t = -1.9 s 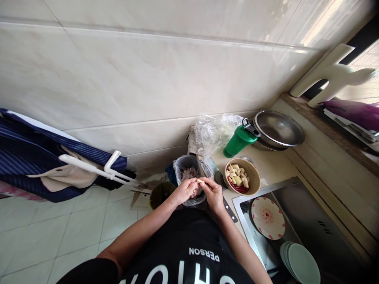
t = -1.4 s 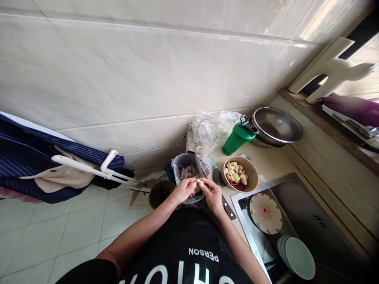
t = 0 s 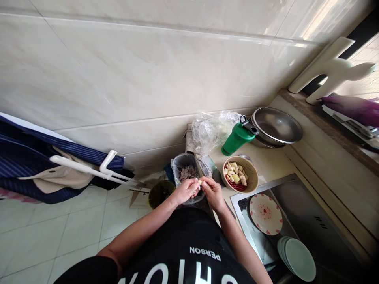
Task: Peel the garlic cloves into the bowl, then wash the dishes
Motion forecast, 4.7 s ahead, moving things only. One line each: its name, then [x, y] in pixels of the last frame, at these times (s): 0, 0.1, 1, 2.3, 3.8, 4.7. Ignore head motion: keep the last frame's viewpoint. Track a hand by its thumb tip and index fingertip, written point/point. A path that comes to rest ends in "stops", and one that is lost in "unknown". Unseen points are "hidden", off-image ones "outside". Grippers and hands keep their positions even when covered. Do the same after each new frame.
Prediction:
garlic clove: [200, 182] [199, 182] [198, 183] [201, 184] [201, 179] [240, 171]
handful of unpeeled garlic cloves: [194, 192] [194, 193] hidden hidden hidden [189, 186]
left hand: [201, 182]/[197, 193] [199, 182]/[197, 192] [197, 184]/[196, 191] [197, 183]/[195, 191] [198, 181]/[194, 189] [195, 177]/[195, 179]
right hand: [202, 182]/[198, 181] [202, 182]/[198, 181] [200, 184]/[196, 183] [204, 181]/[201, 177] [203, 181]/[202, 178] [236, 173]/[240, 167]

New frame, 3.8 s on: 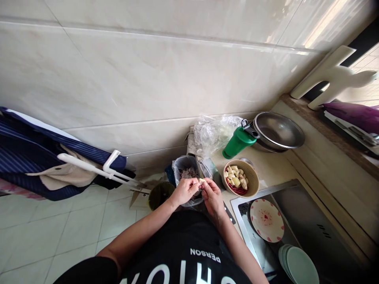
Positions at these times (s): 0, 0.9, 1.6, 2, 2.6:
garlic clove: [201, 181] [240, 175] hidden hidden hidden
garlic clove: hidden hidden [199, 178] [198, 179] [186, 176]
left hand: [199, 183]/[195, 191] [195, 179]/[195, 181] [196, 179]/[194, 188] [198, 182]/[199, 177] [191, 178]/[189, 180]
right hand: [204, 183]/[202, 180] [237, 177]/[241, 171] [202, 179]/[201, 175] [200, 180]/[200, 180] [220, 198]/[218, 187]

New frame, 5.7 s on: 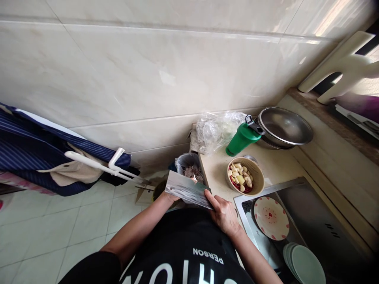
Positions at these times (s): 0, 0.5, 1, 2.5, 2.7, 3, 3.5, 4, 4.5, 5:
garlic clove: hidden [192, 176] [192, 176] [197, 172] [198, 172] [195, 173] [198, 175] [199, 175] [197, 176] [195, 176]
cleaver with black handle: [191, 191] [208, 176] [211, 174] [207, 169] stops
right hand: [212, 206]/[204, 191] [216, 194]/[220, 187] [216, 192]/[220, 186] [200, 170]/[198, 177] [201, 168]/[199, 175] [197, 173]/[197, 172] [205, 170]/[202, 171] [203, 175]/[203, 171] [198, 178]/[197, 175] [198, 178]/[196, 176]

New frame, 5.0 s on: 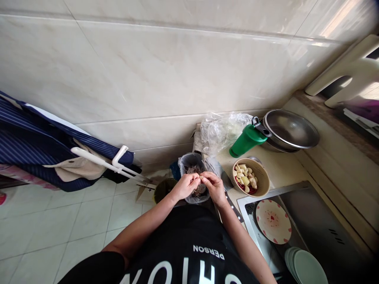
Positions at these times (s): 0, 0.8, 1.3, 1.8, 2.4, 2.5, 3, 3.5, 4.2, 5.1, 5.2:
garlic clove: [200, 177] [205, 178] [203, 176] [202, 176] [204, 176] [205, 176] [206, 174] [205, 175] [203, 177] [209, 174] [209, 175]
left hand: [201, 179]/[196, 187] [199, 179]/[196, 186] [200, 177]/[200, 181] [201, 179]/[198, 185] [200, 178]/[199, 182] [200, 177]/[198, 183] [198, 174]/[198, 181] [202, 176]/[201, 181] [201, 178]/[200, 184] [197, 175]/[198, 177] [196, 174]/[198, 174]
right hand: [203, 179]/[201, 177] [212, 173]/[210, 174] [204, 177]/[204, 175] [202, 178]/[201, 176] [205, 178]/[205, 176] [207, 177]/[208, 174] [208, 177]/[208, 174] [205, 177]/[205, 171] [204, 180]/[202, 177] [210, 176]/[211, 170] [210, 176]/[211, 171]

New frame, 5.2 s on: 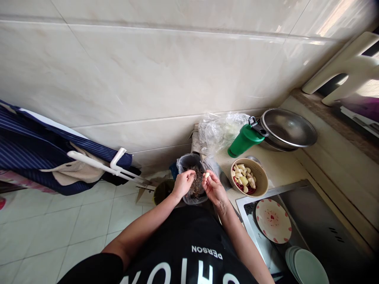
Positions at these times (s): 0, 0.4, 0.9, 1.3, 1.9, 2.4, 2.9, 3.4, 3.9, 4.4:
garlic clove: [207, 176] [208, 175] [248, 171] hidden hidden hidden hidden hidden hidden hidden
garlic clove: hidden hidden hidden [196, 175] [198, 174] [196, 176] [195, 177] [194, 178] [205, 171] [198, 177]
left hand: [194, 175]/[197, 175] [197, 175]/[199, 177] [194, 172]/[196, 177] [194, 176]/[192, 173] [194, 173]/[194, 179] [199, 179]/[197, 187] [197, 178]/[196, 188] [196, 179]/[193, 188] [195, 178]/[192, 187] [199, 179]/[196, 187]
right hand: [208, 177]/[208, 171] [211, 176]/[211, 174] [245, 170]/[247, 166] [199, 177]/[197, 176] [200, 176]/[198, 173] [200, 178]/[194, 175] [200, 179]/[194, 176] [197, 179]/[192, 176] [208, 171]/[205, 171] [201, 177]/[197, 177]

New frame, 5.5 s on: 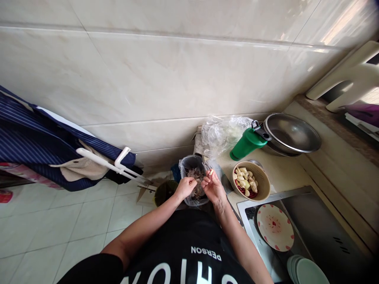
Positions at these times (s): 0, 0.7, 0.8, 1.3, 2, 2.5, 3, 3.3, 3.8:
garlic clove: [209, 173] [200, 182] [200, 182] [197, 180] [206, 177] [200, 180] [198, 180] [204, 179] [208, 176]
right hand: [211, 173]/[210, 173] [201, 180]/[199, 178] [201, 180]/[199, 179] [199, 182]/[196, 180] [210, 176]/[206, 175] [203, 180]/[198, 181] [201, 181]/[196, 180] [207, 176]/[205, 180] [209, 177]/[209, 173]

